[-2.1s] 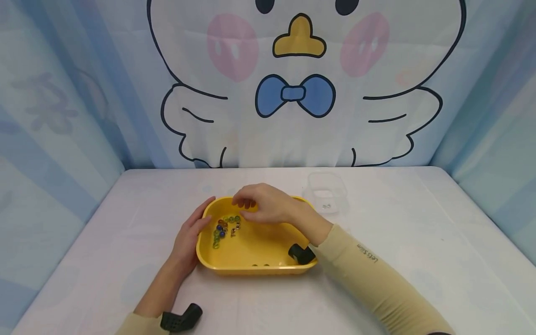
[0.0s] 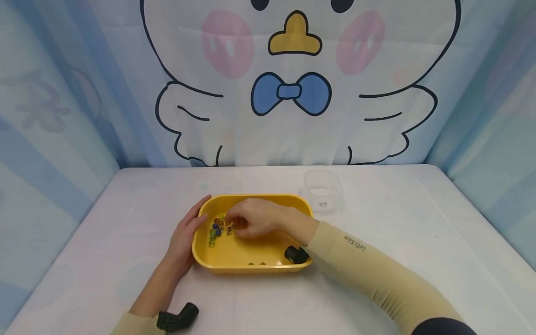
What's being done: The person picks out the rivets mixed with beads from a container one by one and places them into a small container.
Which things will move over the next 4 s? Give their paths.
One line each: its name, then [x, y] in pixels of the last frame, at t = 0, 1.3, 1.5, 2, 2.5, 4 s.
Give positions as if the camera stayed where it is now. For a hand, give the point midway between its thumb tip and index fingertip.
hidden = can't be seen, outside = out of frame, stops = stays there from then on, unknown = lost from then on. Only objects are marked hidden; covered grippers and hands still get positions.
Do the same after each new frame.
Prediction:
right hand: [234, 227] [234, 238] [235, 237] [238, 234] [241, 230] [244, 231]

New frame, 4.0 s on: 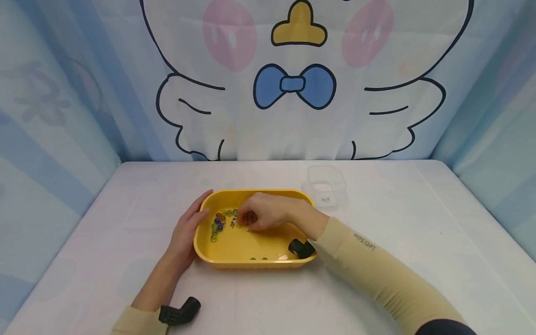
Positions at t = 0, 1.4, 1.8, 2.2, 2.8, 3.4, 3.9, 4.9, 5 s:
small silver rivet: hidden [240, 223] [240, 218] [240, 206] [249, 192] [269, 178] [301, 169] [325, 177] [326, 179]
right hand: [245, 227] [243, 225] [244, 218] [243, 207] [252, 193] [273, 182] [303, 171] [328, 178] [329, 178]

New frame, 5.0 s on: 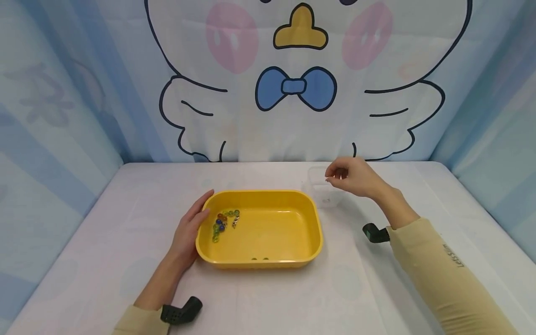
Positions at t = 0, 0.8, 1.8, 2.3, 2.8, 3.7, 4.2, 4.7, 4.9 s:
right hand: [330, 179] [328, 176] [307, 168] [289, 165] [275, 169] [241, 194] [235, 205] [233, 214] [234, 217]

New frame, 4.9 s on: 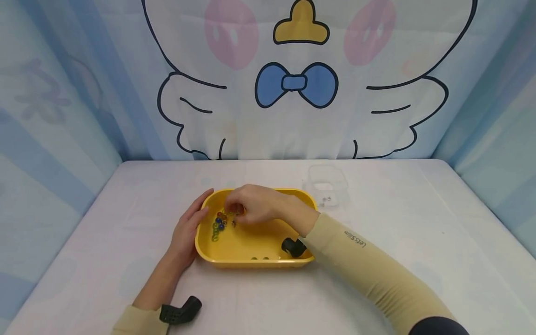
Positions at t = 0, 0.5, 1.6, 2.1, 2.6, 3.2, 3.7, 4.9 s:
small silver rivet: [234, 223] hidden hidden hidden hidden [230, 211] [234, 199] [261, 171]
right hand: [234, 215] [233, 221] [234, 228] [234, 227] [233, 222] [236, 212] [237, 202] [265, 173]

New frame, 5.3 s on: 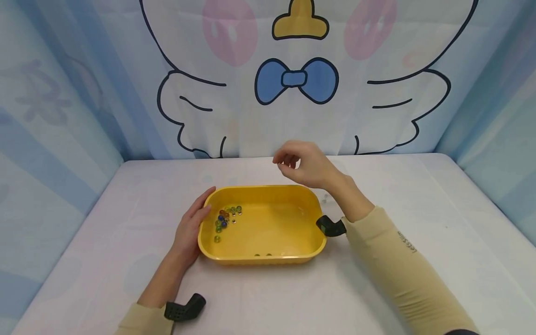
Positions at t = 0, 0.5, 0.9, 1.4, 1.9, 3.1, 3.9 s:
small silver rivet: [276, 164] [292, 161] [308, 161] [319, 164] [325, 169] hidden hidden
right hand: [279, 166] [294, 163] [309, 163] [321, 166] [328, 171] [318, 162] [294, 154]

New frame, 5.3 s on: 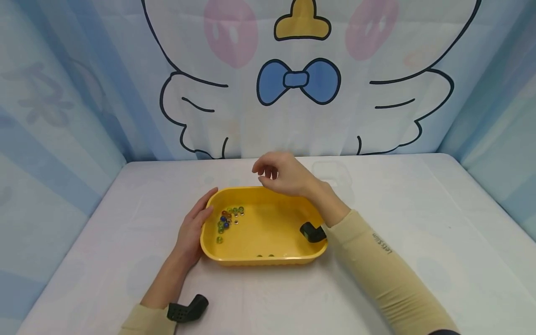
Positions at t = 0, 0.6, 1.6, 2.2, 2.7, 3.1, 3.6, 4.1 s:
right hand: [259, 176] [251, 189] [244, 210] [239, 220] [242, 226] [246, 226] [248, 224] [246, 214]

